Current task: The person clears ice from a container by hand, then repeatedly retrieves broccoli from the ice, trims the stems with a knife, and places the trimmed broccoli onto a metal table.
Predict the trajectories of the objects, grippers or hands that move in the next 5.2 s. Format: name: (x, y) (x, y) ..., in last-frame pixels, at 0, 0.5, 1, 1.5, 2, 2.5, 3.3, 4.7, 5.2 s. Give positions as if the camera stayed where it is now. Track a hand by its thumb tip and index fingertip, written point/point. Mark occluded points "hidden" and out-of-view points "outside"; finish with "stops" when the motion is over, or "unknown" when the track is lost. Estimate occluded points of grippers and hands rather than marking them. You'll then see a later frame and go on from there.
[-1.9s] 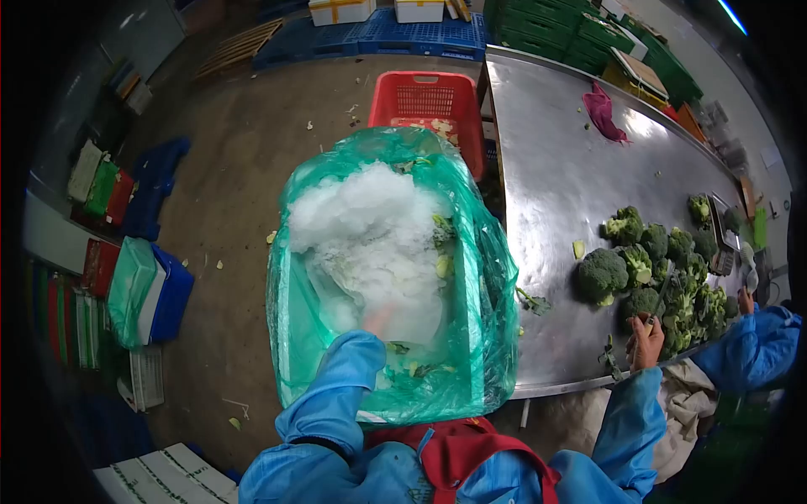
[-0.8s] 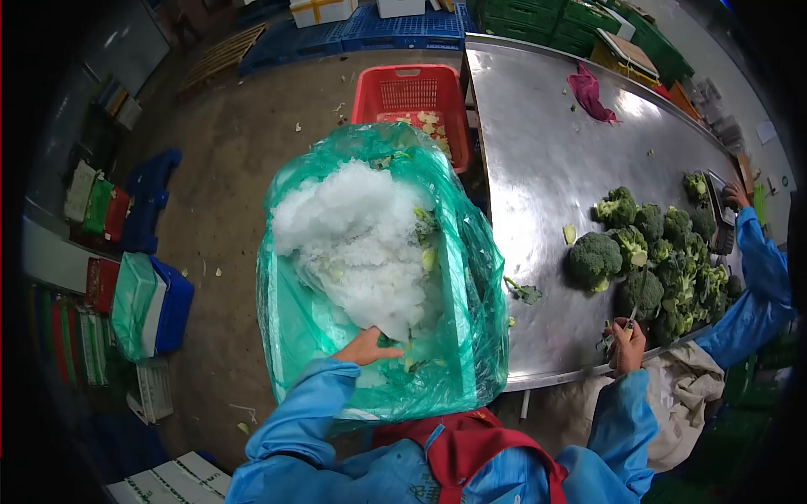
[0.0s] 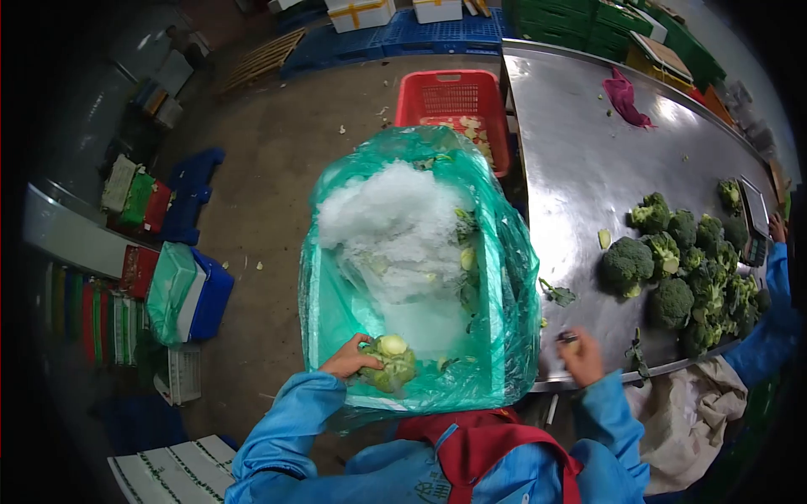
curved knife with wooden handle: (566, 338) (413, 354) (468, 323) (474, 303) (536, 296) (702, 291) hidden (454, 172) (474, 155)
clump of crushed ice: (391, 212) (391, 212) (391, 212) (391, 212) (391, 212) (391, 212) (395, 204) (350, 224) (350, 224)
broccoli head: (388, 362) (409, 352) (385, 361) (387, 346) (476, 326) (656, 275) hidden hidden hidden
left hand: (383, 365)/(372, 343) (406, 359)/(387, 328) (381, 377)/(360, 340) (387, 370)/(360, 329) (417, 361)/(392, 310) (422, 312)/(412, 288) (418, 214)/(398, 183) (342, 206)/(325, 175) (315, 199)/(323, 200)
right hand: (559, 346)/(561, 340) (450, 366)/(454, 356) (491, 353)/(494, 343) (469, 341)/(467, 336) (501, 348)/(497, 311) (669, 311)/(675, 286) (744, 287)/(752, 278) (449, 193)/(454, 176) (467, 189)/(474, 189)

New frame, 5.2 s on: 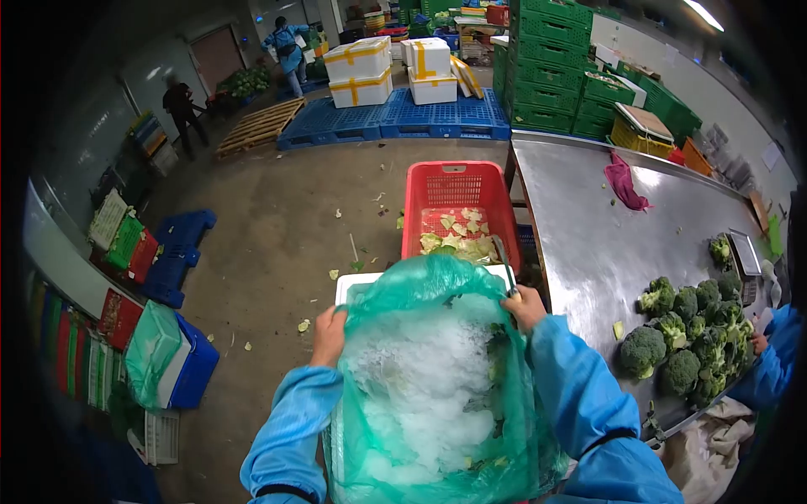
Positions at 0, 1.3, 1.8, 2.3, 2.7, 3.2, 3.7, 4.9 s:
curved knife with wooden handle: (507, 267) (537, 278) (521, 334) (561, 347) (524, 351) (507, 369) (480, 413) (444, 454)
clump of crushed ice: (422, 372) (430, 372) (447, 407) (457, 432) stops
broccoli head: hidden hidden (392, 393) (392, 393) (392, 393) (387, 433) (411, 458) (414, 456)
left hand: (342, 311)/(349, 311) (423, 341)/(404, 326) (436, 476)/(439, 446) (470, 376)/(464, 364) (436, 491)/(436, 479) (405, 459)/(396, 423) (394, 466)/(394, 426) (384, 469)/(396, 422)
right hand: (501, 303)/(506, 302) (523, 314)/(524, 304) (512, 368)/(511, 360) (544, 381)/(544, 372) (512, 386)/(511, 376) (495, 404)/(495, 395) (470, 434)/(459, 417) (481, 470)/(482, 461)

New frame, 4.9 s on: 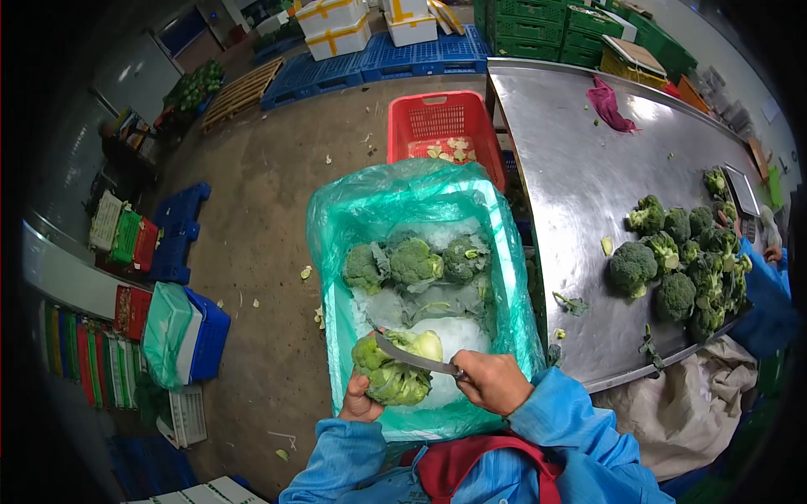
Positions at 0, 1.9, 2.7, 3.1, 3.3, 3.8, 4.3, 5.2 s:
curved knife with wooden handle: (422, 362) hidden (596, 321) (447, 356) (446, 363) (484, 345) (496, 348) (513, 376)
broccoli head: (395, 365) (741, 243) hidden hidden hidden hidden hidden hidden
broccoli head: (414, 262) (421, 256) (413, 299) (439, 369) (430, 375) (409, 376) (406, 371) (471, 368)
left hand: (364, 378)/(379, 334) (425, 279)/(401, 250) (419, 321)/(386, 303) (416, 384)/(401, 349) (408, 391)/(393, 350) (399, 404)/(373, 357) (397, 403)/(370, 351) (432, 306)/(451, 294)
right hand: (462, 379)/(461, 368) (746, 244)/(748, 252) (591, 327)/(591, 318) (490, 369)/(496, 357) (488, 379)/(494, 366) (504, 371)/(507, 360) (496, 367)/(495, 349) (500, 349)/(481, 358)

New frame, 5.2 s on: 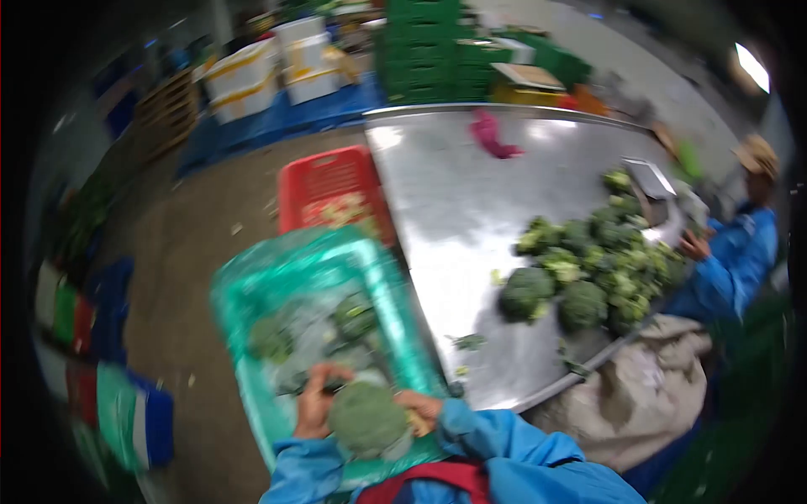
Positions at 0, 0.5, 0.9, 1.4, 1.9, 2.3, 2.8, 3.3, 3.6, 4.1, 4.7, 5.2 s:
curved knife with wooden handle: (414, 420) (582, 269) (573, 266) (562, 262) (551, 258) (531, 290) (379, 368) (418, 348) (458, 359) (450, 364) (324, 384) (321, 433)
green plastic liner bag: (328, 353) (328, 353) (328, 353) (328, 353) (328, 353) (328, 353) (328, 353) (328, 353) (328, 353) (304, 354) (325, 370) (325, 370)
broccoli head: (369, 418) (605, 213) (604, 205) (522, 196) stops
broccoli head: (270, 338) (270, 338) (270, 338) (286, 348) (295, 337) (295, 339) (310, 404) (374, 408) (409, 412) (402, 415) (314, 427) (305, 438)
left hand: (313, 370)/(331, 357) (347, 394)/(329, 367) (313, 366)/(289, 343) (307, 366)/(300, 332) (298, 354)/(289, 322) (293, 359)/(288, 322) (281, 420)/(281, 400) (145, 319)/(123, 304) (308, 413)/(316, 389) (136, 249)/(132, 244) (291, 445)/(298, 415) (272, 453)/(287, 424)
right hand: (392, 397)/(380, 408) (594, 243)/(580, 246) (609, 213)/(621, 210) (607, 256)/(610, 248) (540, 286)/(540, 282) (521, 317)/(522, 317) (379, 401)/(374, 376) (401, 404)/(392, 377) (440, 408)/(432, 384) (430, 411)/(427, 387) (325, 433)/(320, 401) (359, 437)/(357, 431)

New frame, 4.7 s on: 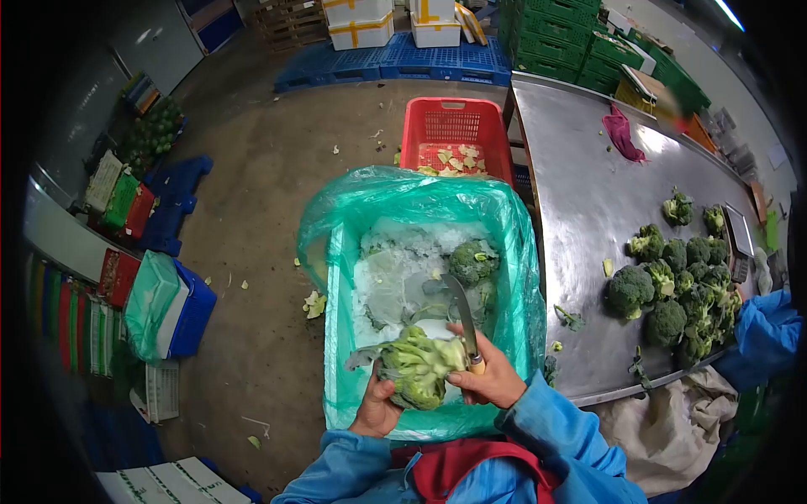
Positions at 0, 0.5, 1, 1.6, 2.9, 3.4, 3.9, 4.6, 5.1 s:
curved knife with wooden handle: (465, 321) (429, 375) (467, 347) (472, 368) hidden hidden hidden (565, 333) (446, 355)
broccoli head: (420, 367) (402, 379) (380, 386) (425, 366) (736, 269) hidden hidden hidden hidden
broccoli head: (473, 262) (473, 262) (473, 262) (473, 262) (473, 262) (474, 262) (472, 295) (473, 321) (435, 356)
left hand: (393, 383)/(400, 349) (366, 388)/(386, 356) (344, 389)/(369, 359) (434, 401)/(402, 346) (438, 284)/(418, 268) (462, 260)/(443, 237) (471, 321)/(456, 289) (479, 338)/(462, 310) (443, 373)/(418, 343)
right hand: (450, 376)/(450, 340) (467, 387)/(469, 380) (483, 379)/(486, 373) (460, 378)/(458, 353) (736, 272)/(743, 274) (737, 311)/(735, 310) (697, 318)/(695, 318) (559, 340)/(559, 333) (487, 374)/(496, 366)

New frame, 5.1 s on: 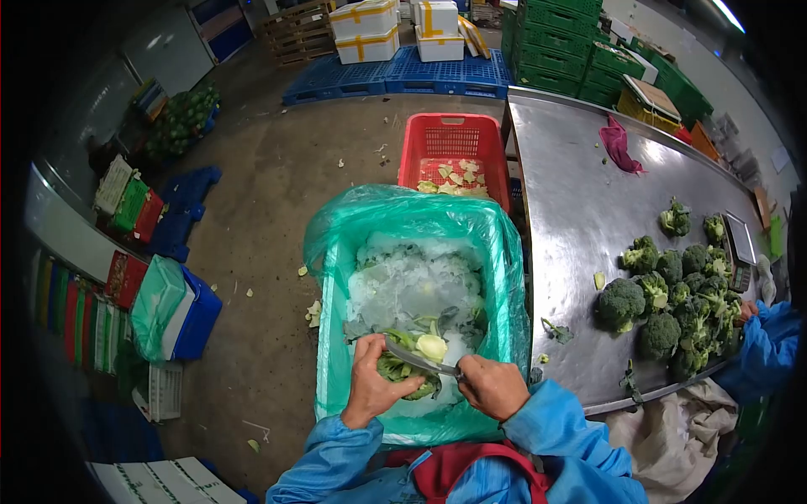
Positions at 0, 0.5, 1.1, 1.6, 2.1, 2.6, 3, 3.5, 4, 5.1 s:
curved knife with wooden handle: (422, 362) (457, 337) (453, 359) (439, 323) (708, 310) (703, 314) (699, 318) (656, 306) (669, 357) (615, 327)
broccoli head: (411, 362) (405, 393) (417, 400) (425, 390) (676, 291) (698, 263) (685, 242) stops
left hand: (419, 378)/(397, 349) (390, 401)/(397, 365) (406, 399)/(412, 373) (418, 384)/(409, 362) (417, 353)/(407, 331) (444, 332)/(434, 312) (463, 312)/(469, 301) (420, 335)/(420, 320) (454, 318)/(455, 300) (386, 361)/(363, 334)
right hand: (461, 381)/(470, 374) (462, 378)/(451, 356) (441, 372)/(448, 369) (441, 373)/(438, 354) (698, 302)/(690, 309) (704, 268)/(709, 271) (684, 329)/(684, 326) (639, 323)/(639, 322) (649, 368)/(649, 366) (595, 351)/(595, 347)

